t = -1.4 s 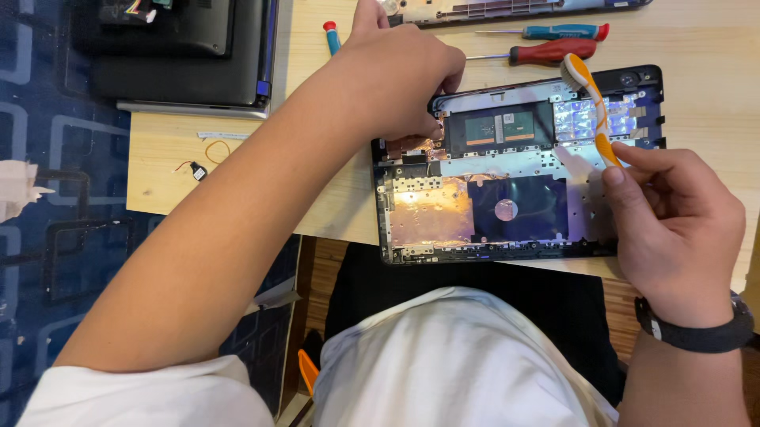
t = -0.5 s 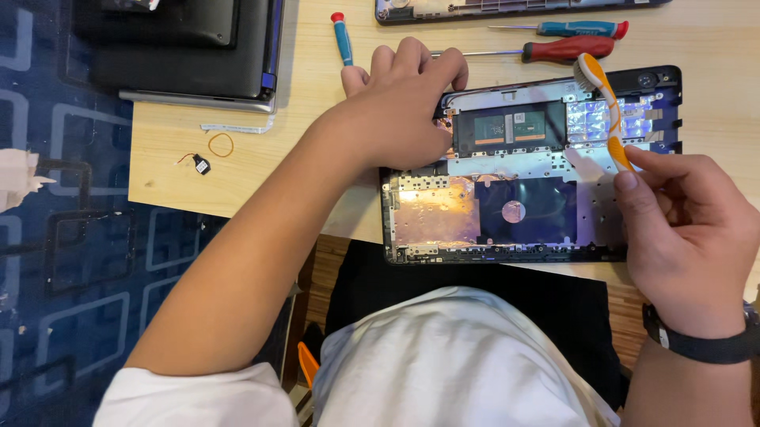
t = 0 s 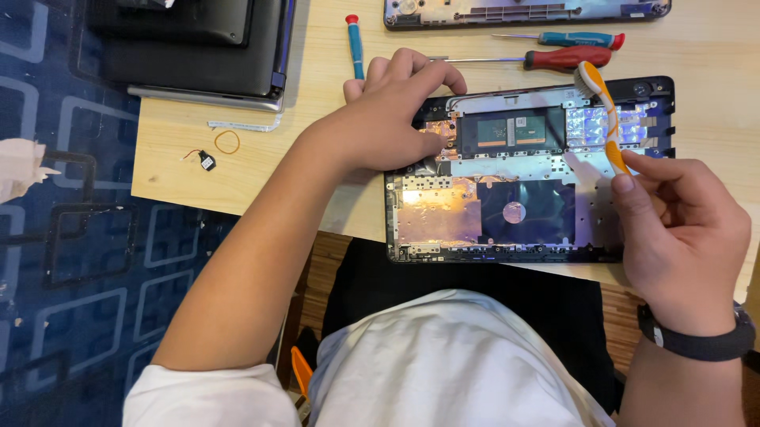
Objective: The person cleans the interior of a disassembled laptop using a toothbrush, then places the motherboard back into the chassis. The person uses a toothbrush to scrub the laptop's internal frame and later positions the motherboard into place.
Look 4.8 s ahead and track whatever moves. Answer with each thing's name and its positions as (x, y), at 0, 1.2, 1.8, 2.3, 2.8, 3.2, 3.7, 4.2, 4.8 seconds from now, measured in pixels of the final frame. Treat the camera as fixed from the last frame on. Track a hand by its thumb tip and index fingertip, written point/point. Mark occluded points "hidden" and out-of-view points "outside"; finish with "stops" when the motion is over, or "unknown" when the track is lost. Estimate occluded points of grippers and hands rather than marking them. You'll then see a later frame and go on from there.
orange and white toothbrush: (613, 146) (609, 149) (441, 168) (441, 198) (468, 211) (464, 150) (418, 161) (410, 175) (474, 139)
left hand: (435, 143)/(459, 104) (431, 197)/(434, 174) (414, 223)/(422, 198) (405, 221)/(419, 198) (405, 220)/(419, 202) (407, 217)/(418, 200) (408, 213)/(414, 202) (412, 210)/(410, 209) (410, 214)/(417, 200)
right hand: (622, 176)/(629, 159) (618, 178)/(625, 162) (465, 206)/(465, 216) (471, 228)/(480, 233) (491, 234)/(488, 235) (476, 178)/(478, 186) (435, 187)/(442, 196) (428, 200)/(430, 207) (487, 170)/(489, 170)

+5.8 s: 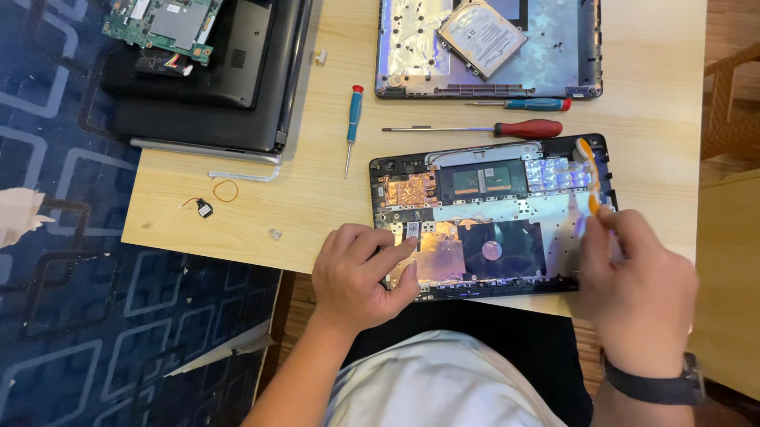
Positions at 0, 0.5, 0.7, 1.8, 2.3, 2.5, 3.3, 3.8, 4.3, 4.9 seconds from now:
orange and white toothbrush: (594, 199) (623, 208) (615, 213) (561, 130) (553, 140) (553, 142) (549, 136) (553, 135) (550, 134) (546, 131)
black laptop palmrest chassis with copper foil: (494, 221) (497, 221) (495, 220) (492, 204) (488, 211) (488, 211) (488, 213) (489, 217) stops
left hand: (409, 261)/(414, 247) (454, 182)/(462, 158) (471, 161)/(477, 152) (459, 140)/(461, 135) (440, 148)/(448, 139) (437, 144)/(447, 137) (433, 142)/(432, 143) (467, 137)/(460, 143) (472, 130)/(472, 149) (483, 133)/(477, 144)
right hand: (593, 225)/(600, 224) (621, 232)/(633, 224) (614, 238)/(628, 225) (540, 141)/(534, 121) (536, 146)/(538, 123) stops

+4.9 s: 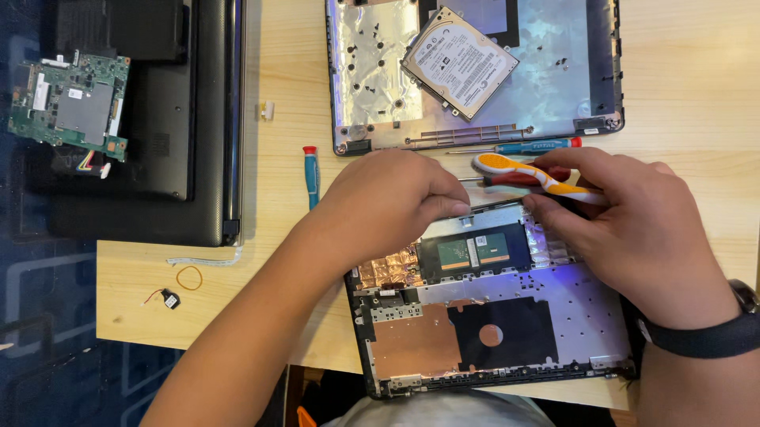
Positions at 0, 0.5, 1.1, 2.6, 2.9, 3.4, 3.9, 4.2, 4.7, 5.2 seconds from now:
orange and white toothbrush: (550, 184) (547, 184) (542, 186) (565, 154) (626, 160) (527, 393) (484, 312) (499, 333) (470, 407) (576, 355)
black laptop palmrest chassis with copper foil: (487, 297) (487, 296) (489, 300) (486, 313) (489, 321) (489, 325) (488, 334) (486, 342) (482, 339) (489, 330)
left hand: (467, 204)/(463, 208) (436, 204)/(423, 225) (439, 205)/(440, 222) (364, 317)/(347, 266) (385, 374)/(372, 325) (408, 416)/(378, 333) (402, 381)/(377, 303) (406, 398)/(374, 306) (408, 418)/(371, 307) (410, 413)/(375, 305)
right hand: (530, 206)/(543, 166) (531, 205)/(540, 165) (533, 201)/(539, 171) (590, 187)/(601, 168) (640, 197)/(655, 178) outside/(548, 405) (518, 340)/(498, 321) (526, 377)/(506, 338) outside/(480, 416) (583, 400)/(583, 363)

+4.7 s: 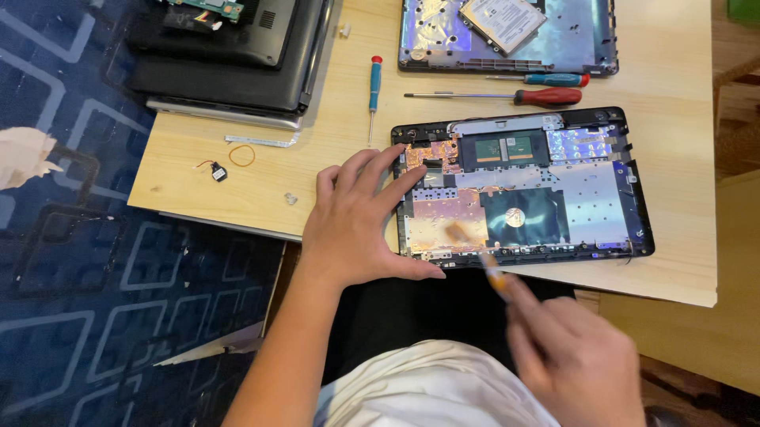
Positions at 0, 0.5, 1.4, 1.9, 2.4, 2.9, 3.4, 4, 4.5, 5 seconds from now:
orange and white toothbrush: (495, 275) (584, 239) (591, 275) (671, 282) (676, 311) (649, 272) (645, 266) (641, 221) (667, 314) (652, 244)
left hand: (440, 278)/(421, 172) (442, 275)/(424, 173) (441, 279)/(428, 171) (438, 278)/(429, 172) (439, 277)/(431, 171) (432, 278)/(431, 171) (610, 293)/(627, 220) (580, 292)/(614, 218) stops
right hand: (517, 313)/(506, 277) (590, 276)/(589, 248) (613, 316)/(601, 275) (700, 316)/(684, 294) (687, 339)/(690, 310) (667, 311)/(658, 280) (648, 308)/(652, 275) (654, 260)/(655, 232) (699, 360)/(688, 322) (661, 284)/(661, 255)

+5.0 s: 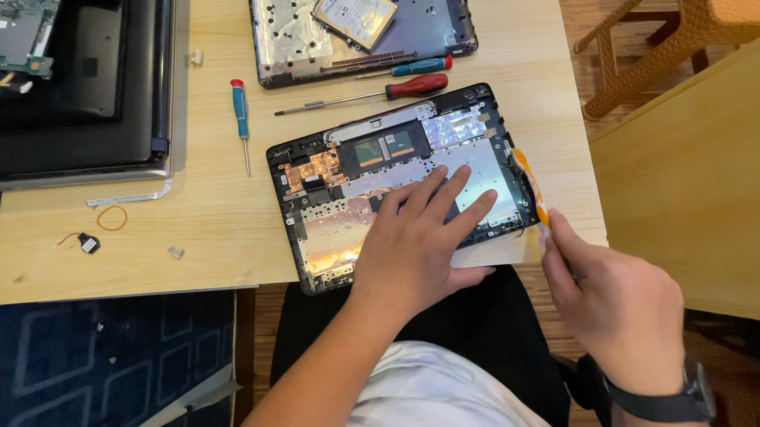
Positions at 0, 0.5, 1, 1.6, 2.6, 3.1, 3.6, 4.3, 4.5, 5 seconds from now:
orange and white toothbrush: (541, 209) (550, 227) (559, 261) (586, 272) (534, 277) (501, 300) (488, 292) (453, 301) (474, 285) (447, 300)
left hand: (483, 273)/(490, 198) (486, 271)/(493, 203) (491, 266)/(491, 197) (487, 269)/(492, 200) (489, 267)/(492, 199) (480, 273)/(490, 198) (473, 272)/(496, 204) (369, 274)/(334, 213) (369, 274)/(334, 213) (350, 283)/(324, 217)
right hand: (556, 246)/(552, 217) (567, 265)/(563, 234) (578, 306)/(570, 268) (602, 309)/(605, 279) (554, 316)/(549, 285) (520, 333)/(514, 301) (499, 320)/(500, 295) (458, 327)/(459, 298) (481, 307)/(480, 284) (463, 316)/(453, 297)

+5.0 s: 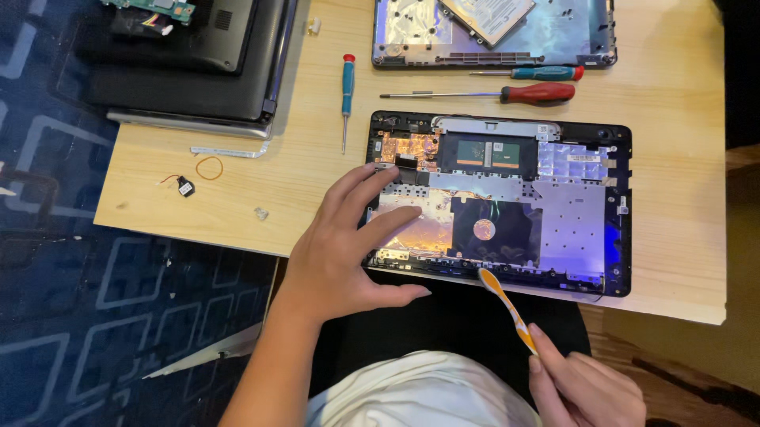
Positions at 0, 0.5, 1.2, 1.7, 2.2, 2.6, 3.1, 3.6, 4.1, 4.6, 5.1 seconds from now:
orange and white toothbrush: (522, 329) (459, 306) (562, 328) (468, 304) (574, 335) (535, 324) (434, 304) (426, 291) (632, 273) (436, 295) (415, 256)
left hand: (429, 288)/(420, 216) (420, 283)/(408, 227) (417, 283)/(404, 227) (421, 284)/(406, 228) (422, 284)/(404, 230) (420, 284)/(402, 230) (393, 293)/(388, 222) (372, 273)/(358, 232) (351, 259)/(360, 231) (388, 291)/(347, 186) (397, 264)/(345, 193)
right hand: (537, 350)/(532, 328) (479, 335)/(470, 304) (585, 358)/(575, 325) (487, 333)/(478, 301) (589, 367)/(592, 336) (549, 360)/(547, 322) (455, 343)/(446, 304) (445, 329)/(437, 290) (622, 300)/(645, 265) (461, 330)/(455, 286) (437, 297)/(425, 258)

